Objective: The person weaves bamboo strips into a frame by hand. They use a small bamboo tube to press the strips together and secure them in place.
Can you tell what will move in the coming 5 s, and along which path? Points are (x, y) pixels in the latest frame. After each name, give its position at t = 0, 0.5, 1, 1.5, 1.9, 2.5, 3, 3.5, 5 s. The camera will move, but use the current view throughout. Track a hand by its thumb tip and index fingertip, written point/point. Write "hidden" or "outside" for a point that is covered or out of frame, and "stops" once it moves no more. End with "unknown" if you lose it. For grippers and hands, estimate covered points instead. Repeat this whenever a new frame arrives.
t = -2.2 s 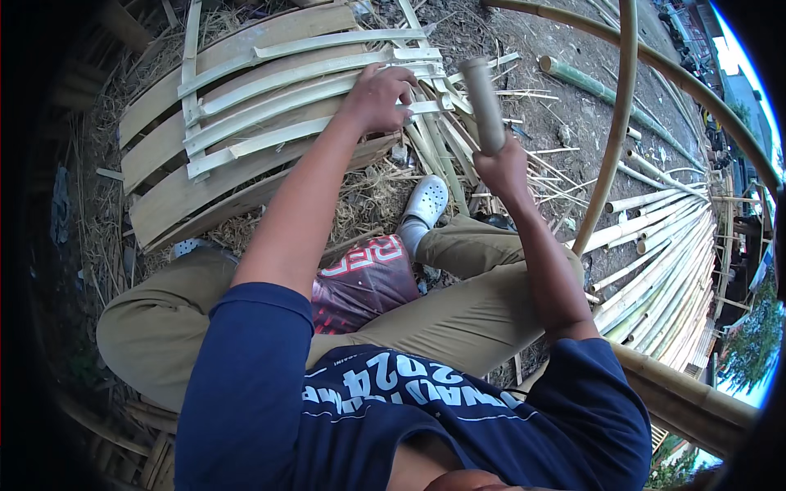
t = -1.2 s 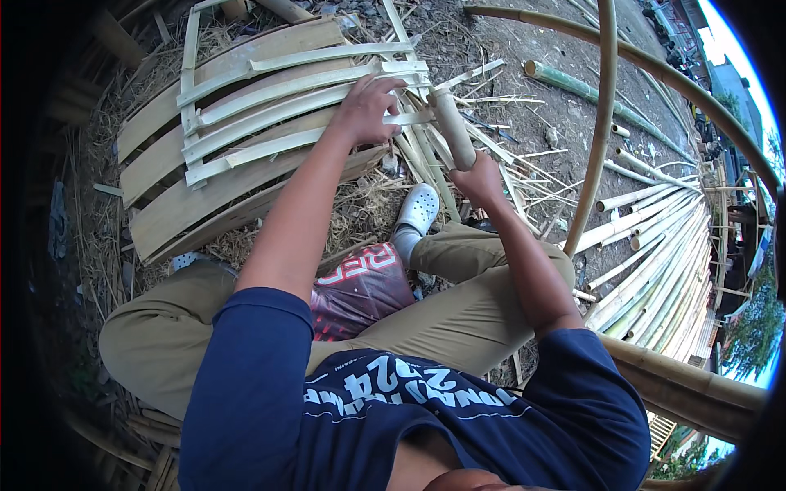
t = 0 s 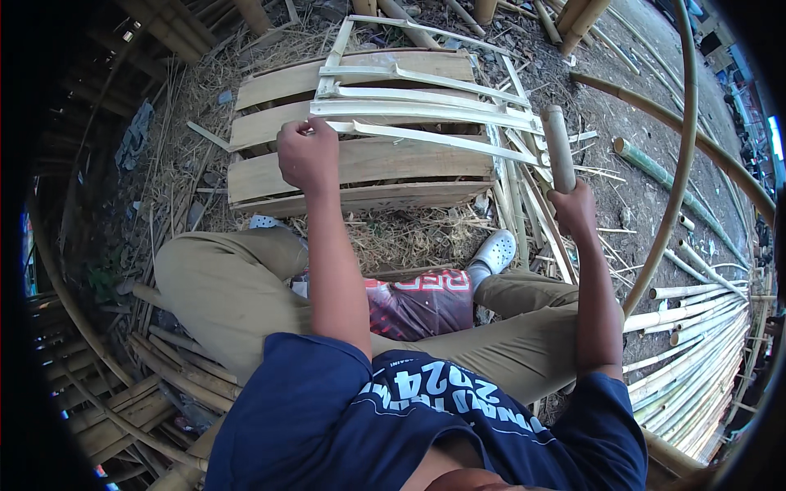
short bamboo tube: (560, 157) (530, 106) (467, 65) (449, 52) (537, 65) (555, 147) (546, 137) (541, 170) (546, 173)
frame of pale bamboo strips: (424, 88) (416, 84) (408, 80) (396, 90) (399, 98) (400, 96) (407, 95) (403, 114) (403, 112)
left hand: (312, 114)/(312, 128) (320, 132)/(326, 150) (324, 133)/(332, 154) (317, 148)/(322, 164) (337, 129)/(330, 136) (430, 139)/(419, 123) (411, 111)/(407, 100) (423, 114)/(419, 93) (454, 145)/(463, 127)
right hand: (552, 193)/(560, 190) (526, 152)/(537, 149) (474, 117)/(490, 107) (462, 103)/(477, 92) (526, 111)/(539, 105) (534, 161)/(537, 162) (523, 150)/(526, 149) (519, 185)/(520, 189) (518, 188)/(524, 189)

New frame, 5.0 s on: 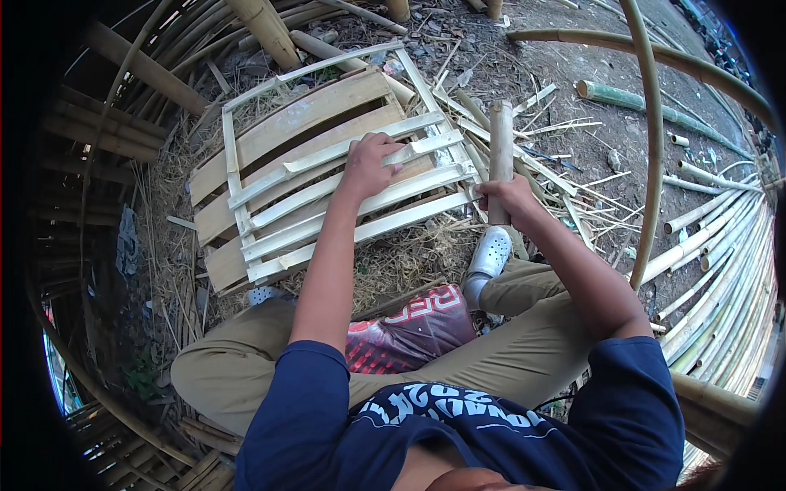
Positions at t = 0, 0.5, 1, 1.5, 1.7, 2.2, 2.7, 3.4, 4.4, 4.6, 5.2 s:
short bamboo tube: (501, 162) (499, 156) (503, 152) (507, 140) (507, 134) (439, 155) stops
left hand: (399, 169)/(401, 147) (444, 186)/(438, 168) (441, 186)/(438, 161) (441, 173)/(437, 149) (437, 159)/(428, 134) (434, 154)/(426, 130) (437, 172)/(433, 148) (440, 183)/(436, 159) (442, 183)/(421, 178) stops
right hand: (479, 188)/(487, 184) (478, 185)/(487, 181) (497, 184)/(503, 178) (508, 178)/(514, 166) (501, 168)/(509, 160) (463, 178)/(462, 152) (521, 144)/(520, 140) (470, 161)/(470, 139) (463, 162)/(472, 159) stops

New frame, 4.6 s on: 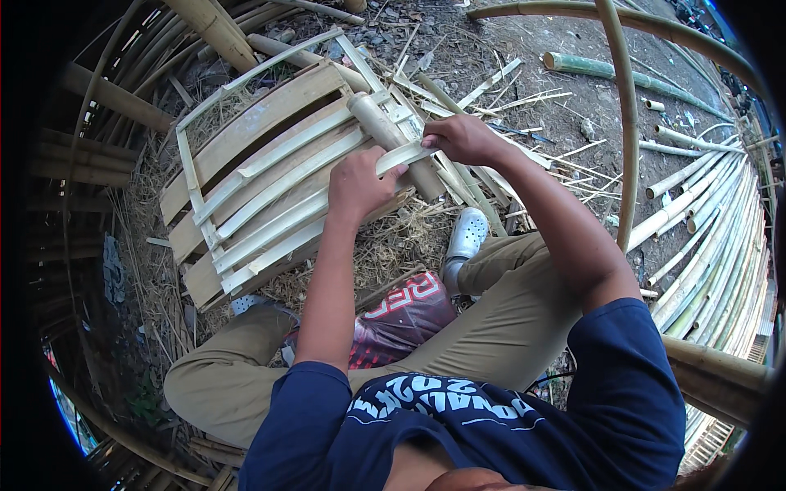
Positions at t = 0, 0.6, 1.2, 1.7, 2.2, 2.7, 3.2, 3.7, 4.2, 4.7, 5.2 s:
right hand: (422, 142)/(435, 141) (423, 142)/(434, 143) (425, 146)/(431, 139) (420, 138)/(433, 141) (432, 139)/(434, 137) (431, 141)/(438, 140) (436, 145)/(440, 140) (436, 148)/(444, 141) (438, 146)/(442, 141) (441, 150)/(454, 144) (439, 145)/(448, 146)

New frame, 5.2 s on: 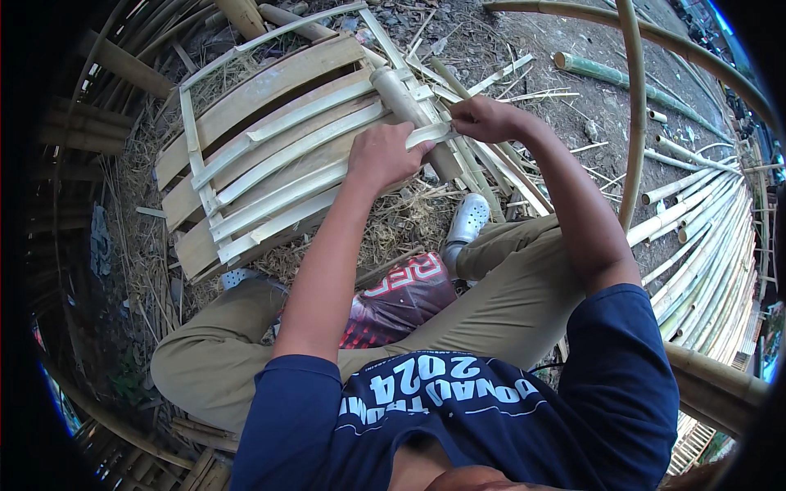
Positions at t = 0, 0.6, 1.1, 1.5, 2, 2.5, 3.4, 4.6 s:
short bamboo tube: (415, 124) (415, 124) (415, 124) (415, 124) (415, 124) (415, 124) (419, 127) (534, 98)
frame of pale bamboo strips: (306, 123) (302, 127) (306, 123) (303, 125) (299, 127) (297, 125) (309, 125) (327, 97)
left hand: (430, 147)/(408, 140) (428, 144)/(408, 142) (430, 146)/(409, 141) (432, 148)/(408, 144) (432, 147)/(412, 143) (433, 147)/(409, 143) (424, 127)/(391, 121) (434, 67)/(410, 66)
right hand: (455, 125)/(463, 128) (453, 127)/(464, 126) (464, 118)/(470, 118) (461, 128)/(470, 122) (464, 130)/(470, 124) (452, 98)/(462, 96) (438, 171)/(454, 172) (517, 110)/(513, 110)

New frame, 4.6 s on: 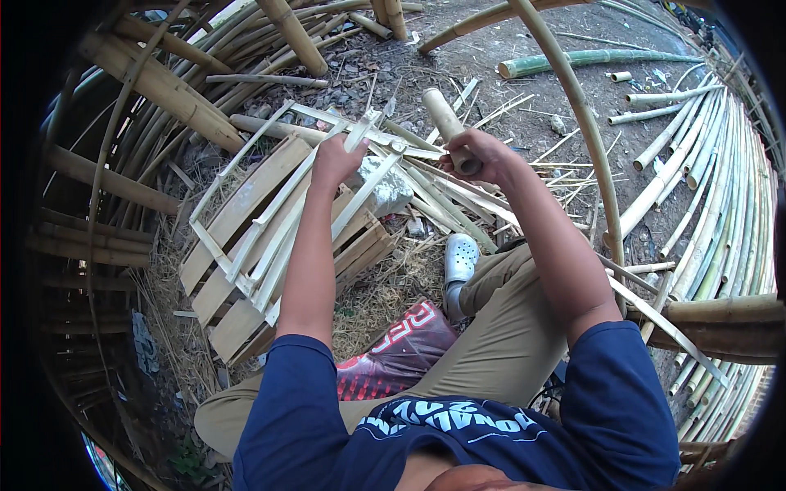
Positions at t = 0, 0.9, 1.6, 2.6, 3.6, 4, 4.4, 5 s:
short bamboo tube: (451, 130) (442, 141) (433, 140) (422, 149) (398, 162) (383, 169) (383, 168) (389, 174)
frame of pale bamboo strips: (292, 196) (290, 194) (293, 194) (310, 194) (311, 187) (312, 192) stops
left hand: (365, 141)/(350, 146) (364, 141)/(353, 149) (355, 136)/(345, 143) (330, 133)/(322, 156) (298, 147)/(297, 163) (318, 151)/(308, 172) (316, 144)/(308, 167) (327, 146)/(318, 167)
right hand: (444, 147)/(446, 148) (433, 142)/(436, 141) (424, 134)/(419, 144) (402, 146)/(399, 156) (390, 176)/(384, 174) (395, 177)/(380, 197) (400, 171)/(384, 192) (388, 179)/(372, 207)

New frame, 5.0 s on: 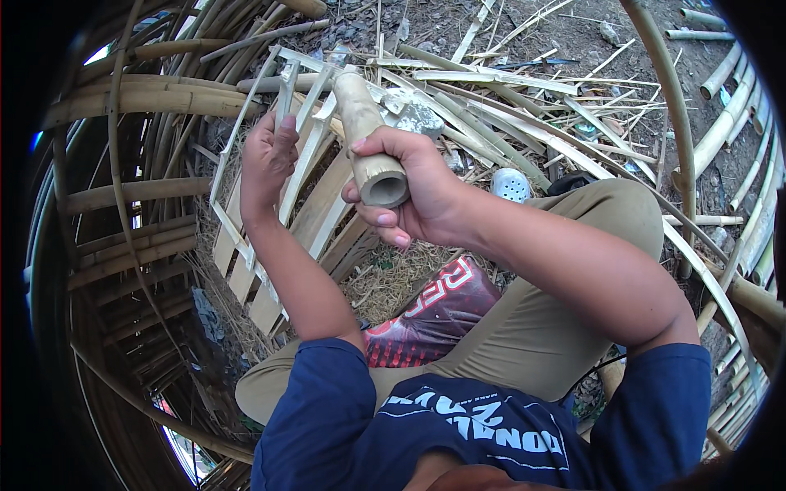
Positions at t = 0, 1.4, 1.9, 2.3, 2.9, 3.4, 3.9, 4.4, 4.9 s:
short bamboo tube: (366, 131) (362, 110) (396, 96) (356, 104) (421, 63) (420, 74) (416, 78) (414, 76) (422, 81)
left hand: (293, 110)/(296, 134) (301, 114)/(306, 127) (312, 124)/(318, 134) (314, 123)/(318, 135) (352, 141)/(340, 139) (391, 124)/(388, 112) (394, 123)/(386, 120) (388, 120)/(387, 115) (395, 118)/(391, 113)
right hand: (361, 142)/(351, 180) (364, 131)/(372, 157) (381, 102)/(385, 122) (364, 118)/(379, 146) (404, 98)/(423, 89) (405, 117)/(421, 106) (407, 121)/(422, 108) stops

